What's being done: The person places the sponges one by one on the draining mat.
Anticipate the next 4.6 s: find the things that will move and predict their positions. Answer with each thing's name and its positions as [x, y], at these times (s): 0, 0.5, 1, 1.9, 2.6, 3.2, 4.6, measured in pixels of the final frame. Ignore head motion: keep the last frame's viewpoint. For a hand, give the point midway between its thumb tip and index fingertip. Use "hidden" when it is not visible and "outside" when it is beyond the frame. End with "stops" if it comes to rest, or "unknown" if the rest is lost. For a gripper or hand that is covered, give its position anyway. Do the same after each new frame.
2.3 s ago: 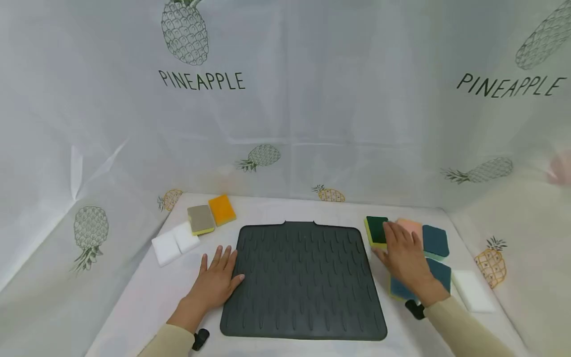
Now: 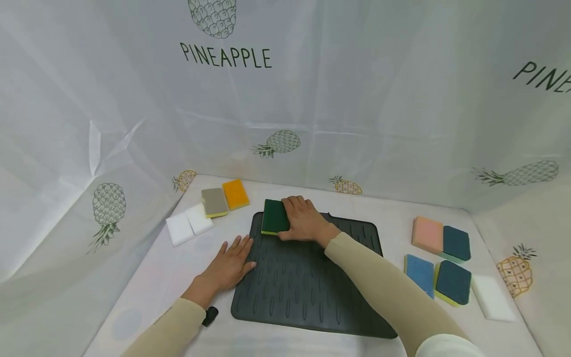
green and yellow sponge: [276, 217] [268, 227] stops
pink sponge: [428, 234] [428, 234] [428, 234] [428, 234] [428, 234] [429, 232] [396, 216]
right hand: [281, 218] [273, 226] [272, 229] [311, 216] [431, 220] [441, 232] [406, 221]

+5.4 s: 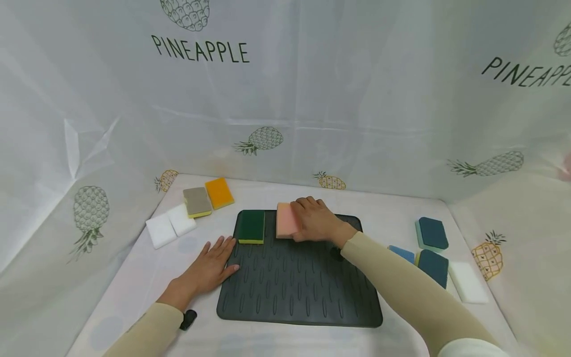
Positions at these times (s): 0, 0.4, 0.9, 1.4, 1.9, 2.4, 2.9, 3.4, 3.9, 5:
pink sponge: [288, 220] [281, 226] stops
right hand: [293, 221] [284, 226] [283, 227] [282, 228] [281, 228] [280, 228] [314, 212] [402, 214] [449, 235] [449, 239]

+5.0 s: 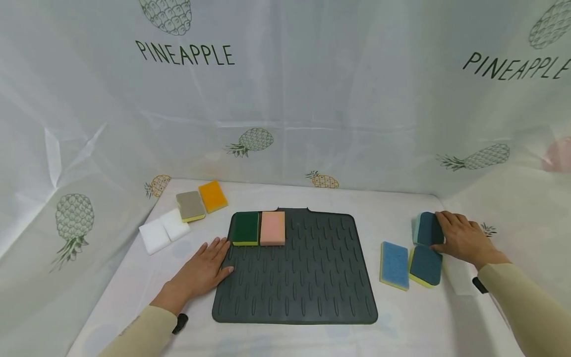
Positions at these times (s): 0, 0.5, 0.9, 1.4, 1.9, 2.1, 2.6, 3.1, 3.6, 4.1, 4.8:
dark blue and teal sponge: [429, 229] [423, 214] [391, 206] [363, 204] [339, 204] [331, 206] [309, 217] [302, 223] stops
right hand: [441, 234] [433, 219] [402, 210] [372, 207] [347, 207] [337, 208] [314, 218] [303, 223] stops

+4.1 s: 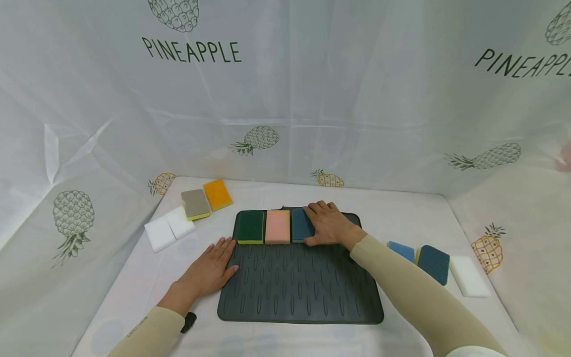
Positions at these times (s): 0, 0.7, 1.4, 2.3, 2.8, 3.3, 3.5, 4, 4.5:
light blue and yellow sponge: [402, 252] [402, 252] [402, 252] [402, 252] [418, 277] [415, 276] [416, 278] [408, 252] [367, 235]
right hand: [306, 225] [306, 225] [327, 214] [405, 258] [415, 267] [413, 273] [413, 271] [405, 248] [368, 234]

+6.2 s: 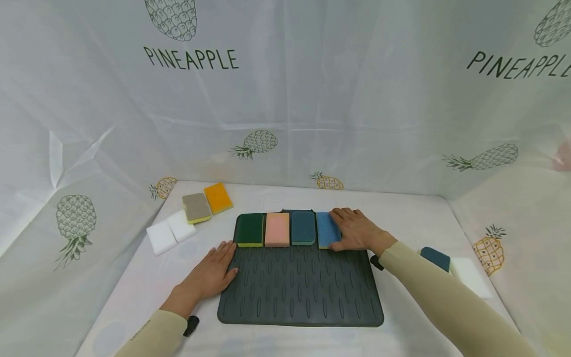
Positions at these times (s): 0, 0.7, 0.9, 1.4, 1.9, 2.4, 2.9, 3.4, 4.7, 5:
dark blue and yellow sponge: [434, 259] [434, 259] [434, 259] [434, 259] [434, 259] [434, 259] [434, 259] [436, 271] [407, 242] [380, 231]
right hand: [332, 230] [331, 231] [331, 231] [336, 228] [376, 228] [423, 243] [440, 265] [445, 273] [415, 245] [386, 232]

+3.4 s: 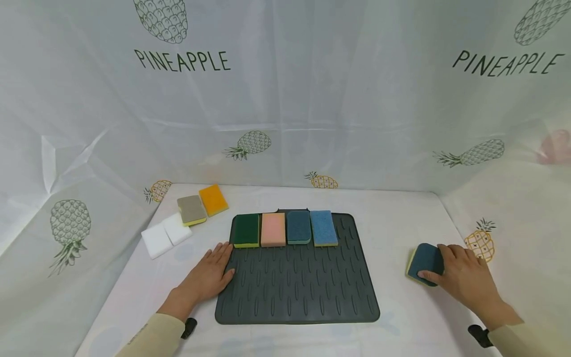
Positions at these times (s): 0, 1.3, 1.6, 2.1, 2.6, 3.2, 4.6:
dark blue and yellow sponge: [426, 264] [398, 236] [372, 227] [351, 227] [348, 226] stops
right hand: [437, 266] [408, 240] [379, 228] [356, 227] [353, 226] [352, 226] [372, 240]

